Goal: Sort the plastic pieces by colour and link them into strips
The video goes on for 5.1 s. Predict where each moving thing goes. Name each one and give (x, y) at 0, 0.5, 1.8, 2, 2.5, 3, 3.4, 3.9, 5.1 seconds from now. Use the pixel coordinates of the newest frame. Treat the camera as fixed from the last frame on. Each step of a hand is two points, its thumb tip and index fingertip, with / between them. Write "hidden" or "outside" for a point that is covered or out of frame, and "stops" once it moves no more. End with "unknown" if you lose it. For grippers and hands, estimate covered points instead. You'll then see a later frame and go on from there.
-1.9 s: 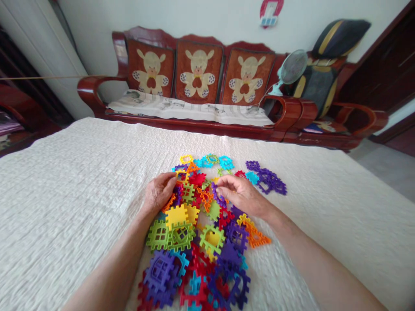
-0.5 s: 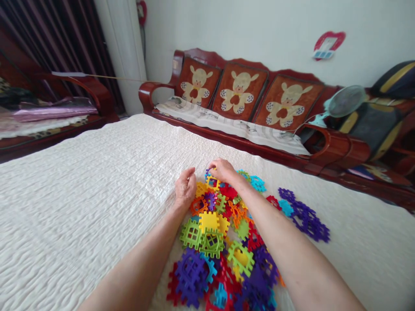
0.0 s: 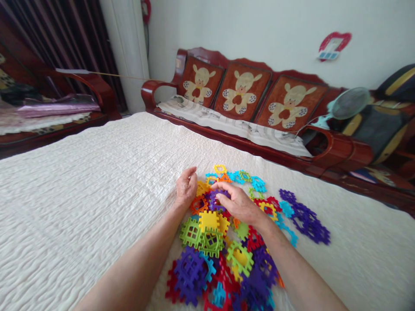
purple plastic tile: (219, 200) (214, 204) (287, 175) (316, 185) hidden hidden hidden hidden hidden
red plastic frame tile: hidden hidden (277, 175) (308, 185) (319, 215) (319, 215) (319, 215) hidden hidden
purple window tile: hidden hidden (216, 208) (216, 208) (216, 208) (216, 208) (226, 204) (316, 213) (307, 211)
right hand: (219, 194)/(211, 188) (216, 202)/(211, 197) (286, 174)/(284, 170) (317, 184)/(314, 180) (316, 196)/(318, 188) (234, 213)/(212, 200) (235, 211)/(218, 197) (314, 213)/(311, 197) (243, 208)/(235, 201)

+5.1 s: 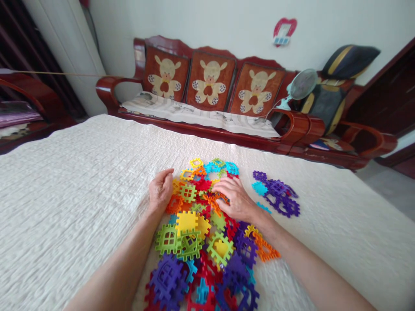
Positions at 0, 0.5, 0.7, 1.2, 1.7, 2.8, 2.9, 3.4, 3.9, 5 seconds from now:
purple frame tile: hidden hidden hidden hidden (216, 193) (228, 177) (240, 174) hidden hidden hidden
right hand: (220, 198)/(211, 193) (214, 195)/(209, 182) (217, 189)/(212, 184) (215, 198)/(208, 185) (216, 193)/(213, 194) (233, 183)/(229, 182) (247, 178)/(242, 177) (266, 184)/(262, 182) (254, 185)/(253, 182) (224, 186)/(217, 180)

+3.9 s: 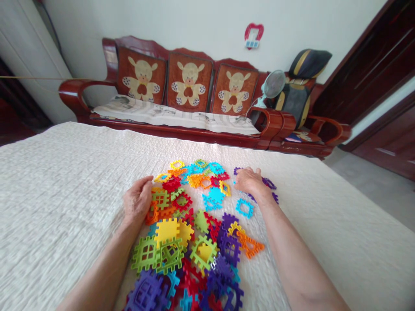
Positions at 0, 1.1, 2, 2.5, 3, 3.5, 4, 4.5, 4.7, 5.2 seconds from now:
bunch of purple tiles: hidden hidden hidden (172, 256) (170, 239) (168, 239) (176, 225) (180, 226) (185, 223) (192, 229)
pile of multicoloured tiles: (185, 231) (185, 231) (181, 239) (182, 239) (183, 240) (181, 243) stops
right hand: (236, 182)/(235, 179) (204, 188)/(197, 182) (182, 243)/(174, 243) (182, 262)/(171, 239) (181, 264)/(169, 246) (176, 247)/(169, 239) (176, 227)/(176, 210) (178, 229)/(172, 211) (182, 224)/(178, 208) (187, 224)/(181, 210)

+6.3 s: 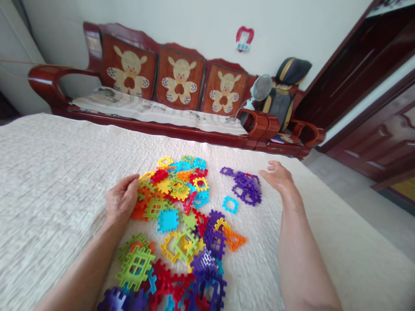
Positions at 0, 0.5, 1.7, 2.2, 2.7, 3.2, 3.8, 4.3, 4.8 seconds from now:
red plastic frame tile: hidden hidden (254, 176) (213, 182) hidden hidden hidden hidden hidden
purple window and solid tiles: (123, 301) (123, 301) (123, 301) (123, 301) (123, 301) (122, 306) (159, 224) (152, 221) (155, 221)
right hand: (260, 171)/(267, 162) (229, 182)/(225, 175) (257, 176)/(255, 176) (222, 178)/(220, 174) (162, 266)/(151, 272) (139, 308)/outside (168, 223)/(162, 208) (154, 229)/(147, 209) (158, 223)/(155, 216)

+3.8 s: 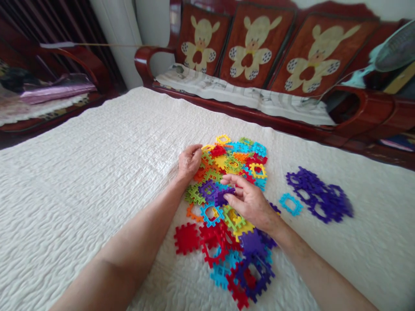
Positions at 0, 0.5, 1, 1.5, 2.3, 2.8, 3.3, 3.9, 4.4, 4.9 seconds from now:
purple window and solid tiles: (216, 193) (209, 188) (213, 189) (339, 172) hidden hidden hidden hidden hidden hidden
stack of purple tiles: (264, 225) (264, 225) (264, 225) (264, 225) (264, 225) (263, 220) (261, 222) (252, 223) (252, 225) (252, 227)
right hand: (225, 195)/(221, 180) (211, 195)/(209, 176) (217, 191)/(215, 184) (339, 172)/(343, 162) (314, 191)/(300, 183) (265, 233)/(261, 201) (265, 233)/(256, 203) (254, 238)/(241, 206) (252, 240)/(240, 207) (252, 240)/(248, 221)

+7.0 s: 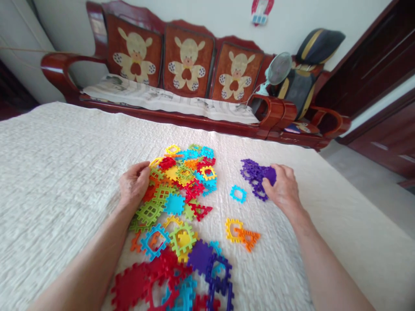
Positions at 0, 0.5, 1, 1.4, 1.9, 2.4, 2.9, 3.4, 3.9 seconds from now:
stack of purple tiles: (267, 176) (282, 186) hidden hidden hidden hidden hidden hidden hidden
purple solid and frame tiles: (211, 269) (211, 269) (211, 275) (208, 260) (195, 258) (218, 234) (286, 189) (283, 201) (283, 201)
orange triangle tile: (249, 238) (249, 238) (249, 238) (249, 238) (249, 238) (249, 238) (249, 238) (239, 239) (194, 229)
right hand: (263, 178)/(267, 165) (225, 222)/(216, 209) outside/(205, 292) (221, 280)/(208, 267) (192, 270)/(188, 245) (220, 236)/(212, 220) (279, 192)/(286, 182) (228, 218)/(232, 197) (189, 211)/(191, 187)

